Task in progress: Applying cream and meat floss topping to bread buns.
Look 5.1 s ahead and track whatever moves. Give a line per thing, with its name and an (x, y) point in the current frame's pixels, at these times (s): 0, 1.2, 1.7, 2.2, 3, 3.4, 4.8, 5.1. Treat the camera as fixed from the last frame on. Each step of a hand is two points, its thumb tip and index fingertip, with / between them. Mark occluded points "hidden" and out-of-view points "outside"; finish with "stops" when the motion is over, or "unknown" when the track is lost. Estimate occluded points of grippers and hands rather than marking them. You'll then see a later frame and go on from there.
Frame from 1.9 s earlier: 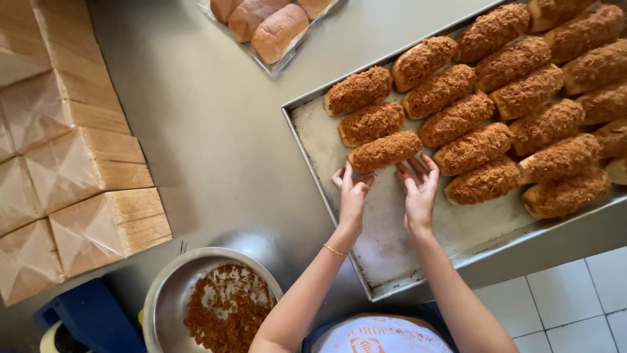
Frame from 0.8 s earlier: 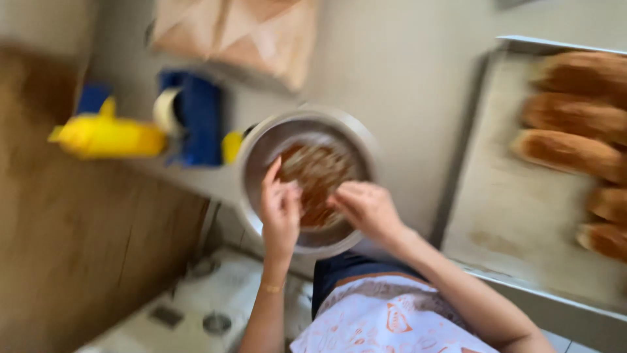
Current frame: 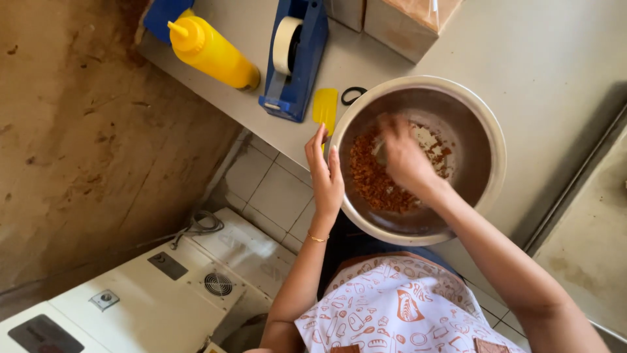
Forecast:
left hand: (336, 148)/(324, 123) (406, 139)/(406, 103) unknown
right hand: (399, 149)/(383, 125) outside outside outside outside outside outside outside

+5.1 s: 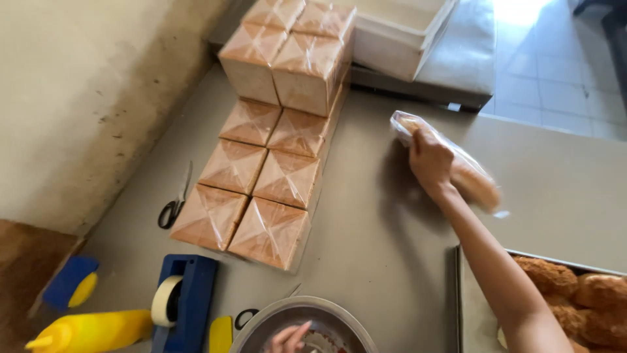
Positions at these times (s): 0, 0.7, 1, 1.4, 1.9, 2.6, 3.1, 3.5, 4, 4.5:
clear plastic bag of buns: (451, 165) (464, 237) outside hidden outside outside outside outside outside outside
left hand: (298, 336)/(305, 326) (409, 329)/(357, 268) outside unknown
right hand: (415, 140)/(418, 134) (537, 157)/(526, 161) outside unknown

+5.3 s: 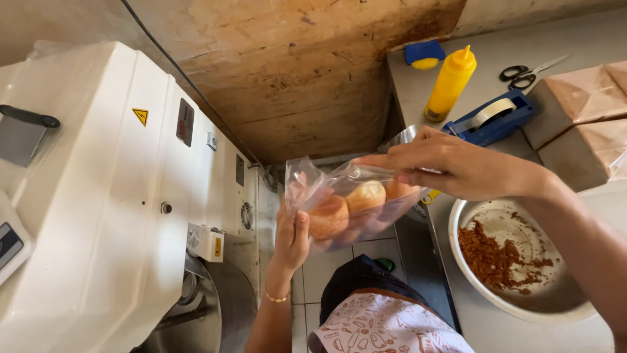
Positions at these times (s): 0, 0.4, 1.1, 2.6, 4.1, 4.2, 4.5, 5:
clear plastic bag of buns: (353, 201) (354, 202) (357, 197) (410, 192) outside outside outside outside
plain bread bun: hidden hidden hidden hidden outside (626, 151) outside outside
left hand: (302, 211)/(316, 184) (308, 202)/(313, 173) (307, 199)/(326, 191) (364, 163)/(382, 132) (594, 109)/(556, 106) (626, 100)/(569, 108) (603, 117)/(593, 99) outside/(616, 92)
right hand: (403, 179)/(360, 161) (380, 172)/(370, 165) (406, 173)/(404, 158) (399, 185)/(386, 170) outside outside outside outside

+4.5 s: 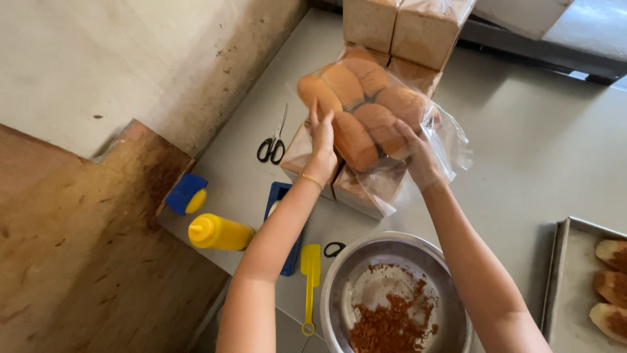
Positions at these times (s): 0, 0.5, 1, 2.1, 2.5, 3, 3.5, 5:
clear plastic bag of buns: (372, 120) (389, 120) (401, 134) (420, 107) stops
plain bread bun: (402, 105) (408, 99) (442, 176) (492, 215) (487, 218) (492, 217) stops
plain bread bun: (382, 129) (391, 122) (410, 188) (478, 238) (476, 245) (471, 242) stops
yellow squeeze bottle: (220, 233) (220, 233) (220, 233) (220, 233) (220, 233) (220, 233) (220, 233) (591, 212)
left hand: (334, 111)/(316, 99) (344, 92)/(325, 79) (356, 106)/(341, 85) (348, 138)/(320, 120) (318, 252)/(302, 226) (305, 311)/(294, 284) (274, 253)/(229, 251) (456, 297)/(456, 263)
right hand: (390, 122)/(410, 113) (409, 120)/(421, 117) (432, 196)/(457, 191) (502, 241)/(523, 225) (503, 238)/(518, 233) (497, 236)/(532, 206) (498, 229)/(533, 204) (559, 219)/(613, 227)

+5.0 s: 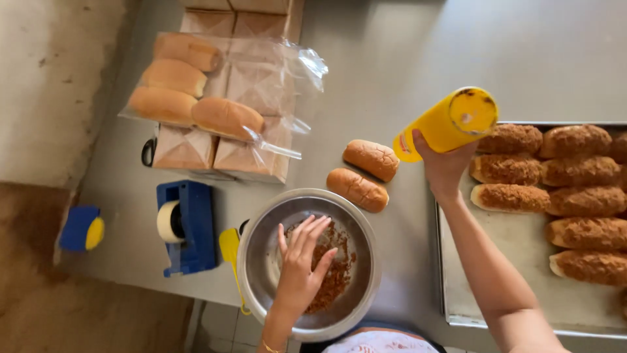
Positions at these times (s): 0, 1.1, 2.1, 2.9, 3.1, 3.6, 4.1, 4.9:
yellow squeeze bottle: (446, 125) (447, 141) (394, 101) (436, 116) (386, 131) (404, 144) (463, 143) (377, 74)
left hand: (336, 256)/(328, 225) (324, 249)/(323, 225) (320, 250)/(320, 227) (318, 249)/(318, 227) (319, 249)/(319, 227) (317, 248)/(316, 226) (314, 250)/(314, 228) (292, 247)/(290, 225)
right hand: (427, 138)/(468, 131) (441, 159)/(461, 158) (379, 108)/(403, 94) (416, 127)/(445, 110) (368, 141)/(388, 128) (387, 152)/(405, 139) (471, 138)/(480, 132) (382, 74)/(365, 71)

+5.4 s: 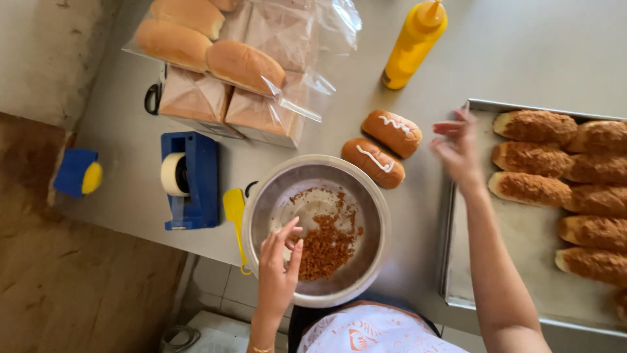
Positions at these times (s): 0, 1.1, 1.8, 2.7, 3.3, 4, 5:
plain bread bun: (392, 133) (388, 260) outside outside (258, 318) (260, 348) (247, 339)
yellow plastic spatula: (237, 222) (237, 222) (242, 212) (230, 215) (296, 287) (298, 302) (319, 337)
left hand: (303, 245)/(299, 220) (328, 266)/(373, 272) outside/(196, 337) outside/(206, 320) (225, 313)/(257, 281) (228, 345)/(249, 294) (215, 329)/(243, 299)
right hand: (433, 143)/(456, 106) (437, 260)/(403, 183) (250, 256)/(235, 250) (247, 251)/(231, 233) (324, 294)/(299, 295) (342, 309)/(301, 315) (347, 336)/(316, 343)

